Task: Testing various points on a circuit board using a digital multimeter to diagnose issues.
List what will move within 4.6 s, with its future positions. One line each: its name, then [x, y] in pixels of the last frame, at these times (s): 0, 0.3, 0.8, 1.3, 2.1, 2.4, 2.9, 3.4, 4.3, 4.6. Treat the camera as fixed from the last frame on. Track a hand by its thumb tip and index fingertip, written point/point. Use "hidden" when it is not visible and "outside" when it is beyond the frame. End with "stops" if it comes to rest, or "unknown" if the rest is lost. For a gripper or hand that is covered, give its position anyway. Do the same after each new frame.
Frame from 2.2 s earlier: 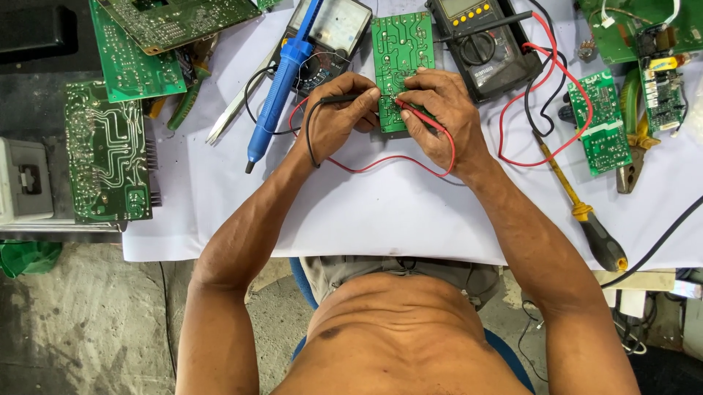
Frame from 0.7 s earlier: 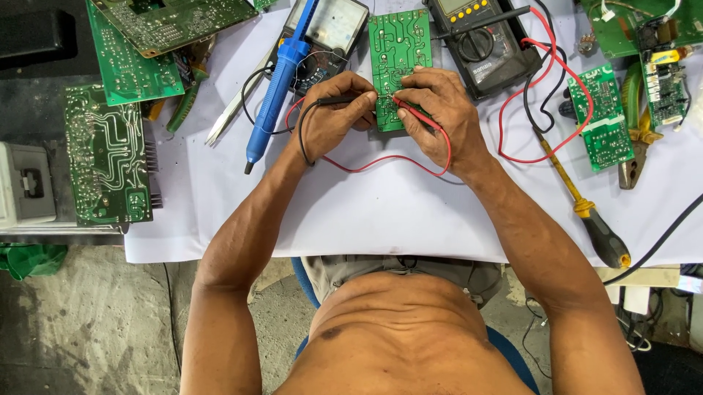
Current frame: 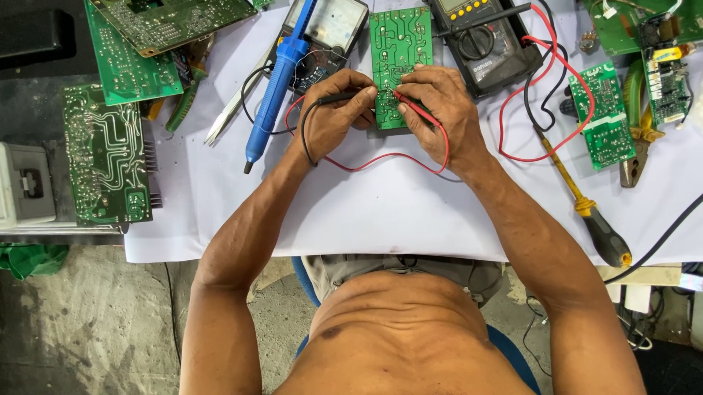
right hand: [399, 102]/[399, 88] [401, 105]/[401, 92] [403, 105]/[402, 94] [402, 107]/[401, 95] [403, 106]/[402, 97] [403, 107]/[402, 96] [405, 114]/[401, 107] [402, 114]/[399, 104] [397, 115]/[397, 106] [402, 111]/[401, 99]

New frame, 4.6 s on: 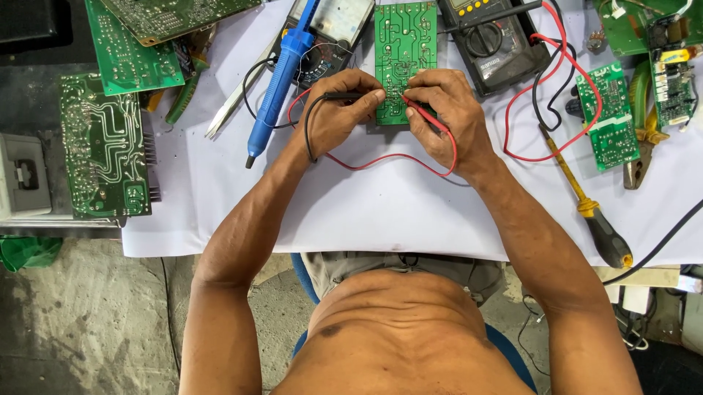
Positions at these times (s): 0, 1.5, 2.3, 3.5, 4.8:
red multimeter probe: [425, 113] [432, 106] [431, 104] [432, 100] [432, 94]
left hand: [382, 93]/[382, 96] [385, 93]/[387, 87] [382, 88]/[385, 86] [391, 89]/[391, 80] [391, 83]/[392, 73]
right hand: [407, 107]/[407, 95] [412, 100]/[412, 90] [413, 98]/[413, 87] [415, 93]/[415, 80] [414, 86]/[415, 75]

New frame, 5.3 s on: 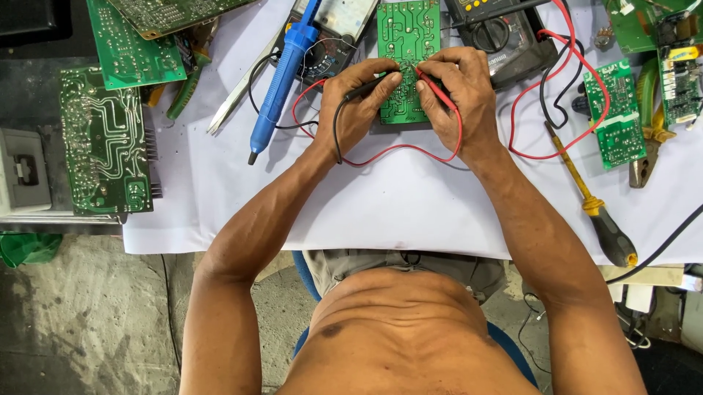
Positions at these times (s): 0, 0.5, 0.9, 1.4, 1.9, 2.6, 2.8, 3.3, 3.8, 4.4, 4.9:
red multimeter probe: [436, 89] [437, 88] [437, 88] [438, 85] [449, 85] [458, 96] [459, 95] [462, 95] [461, 98] [465, 96] [469, 94]
black multimeter probe: [367, 86] [366, 85] [368, 83] [368, 81] [367, 83] [366, 94] [366, 95] [369, 97] [366, 98] [367, 99] [372, 102]
left hand: [397, 78]/[398, 68] [395, 76]/[396, 68] [397, 74]/[398, 65] [396, 72]/[396, 65] [395, 76]/[394, 66] [398, 90]/[402, 82] [399, 92]/[402, 83] [400, 94]/[404, 85] [400, 96]/[404, 87] [402, 98]/[405, 90] [405, 101]/[409, 90]
right hand: [418, 80]/[420, 66] [417, 79]/[417, 65] [419, 80]/[419, 69] [421, 75]/[421, 63] [431, 76]/[432, 63] [438, 96]/[432, 89] [439, 95]/[433, 88] [440, 94]/[433, 89] [442, 100]/[432, 95] stops

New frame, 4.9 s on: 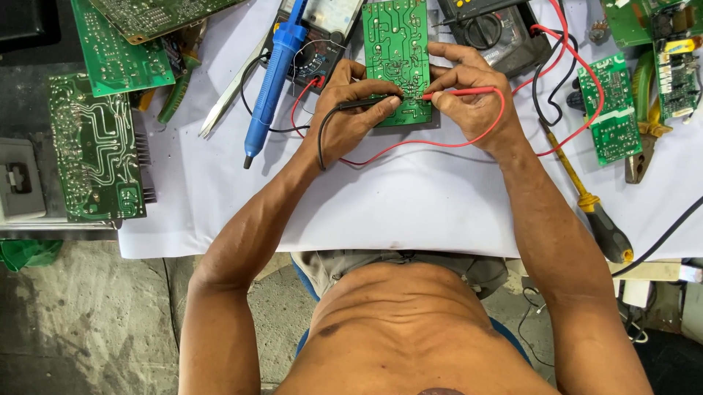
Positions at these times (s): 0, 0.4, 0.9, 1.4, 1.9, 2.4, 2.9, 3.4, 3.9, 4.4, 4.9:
black multimeter probe: [362, 102] [363, 102] [362, 102] [365, 102] [371, 105] [369, 108] [368, 108] [373, 112] [369, 114] [365, 110] [365, 107]
left hand: [396, 100]/[400, 89] [396, 100]/[399, 90] [396, 98]/[398, 91] [397, 99]/[401, 91] [404, 101]/[404, 90] [403, 105]/[405, 96] [403, 107]/[405, 98] [407, 110]/[409, 99] [404, 115]/[406, 106] [402, 114]/[404, 107] [400, 107]/[402, 98]
right hand: [434, 95]/[425, 93] [438, 96]/[429, 93] [439, 97]/[430, 93] [442, 97]/[433, 95] [445, 95]/[433, 94] [446, 98]/[437, 96] [446, 100]/[438, 101] [451, 104]/[441, 101] [449, 109]/[441, 105] [443, 111]/[437, 108] [437, 100]/[430, 94]

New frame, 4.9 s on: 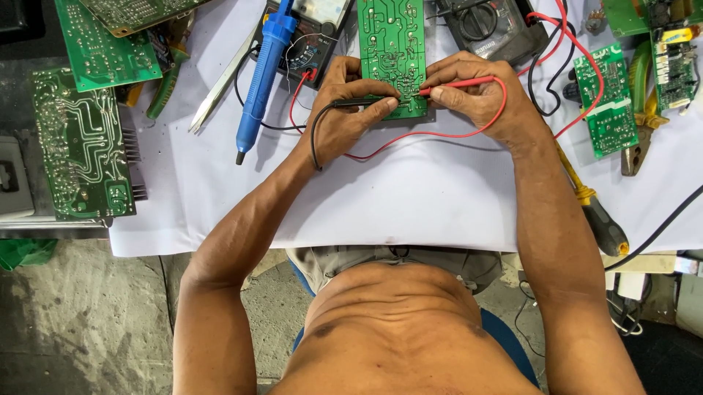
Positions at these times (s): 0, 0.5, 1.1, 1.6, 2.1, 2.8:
red multimeter probe: [457, 84] [451, 87] [421, 121] [390, 125] [424, 95] [425, 97]
black multimeter probe: [358, 101] [353, 97] [359, 131] [352, 122] [349, 104] [358, 105]
left hand: [394, 101]/[396, 92] [387, 97]/[390, 89] [353, 93]/[380, 76] [383, 94]/[374, 46] [368, 91]/[363, 73] [382, 99]/[382, 87]
right hand: [432, 93]/[424, 87] [425, 96]/[417, 86] [406, 94]/[401, 77] [404, 109]/[381, 95] [405, 91]/[402, 83] [406, 88]/[405, 83]

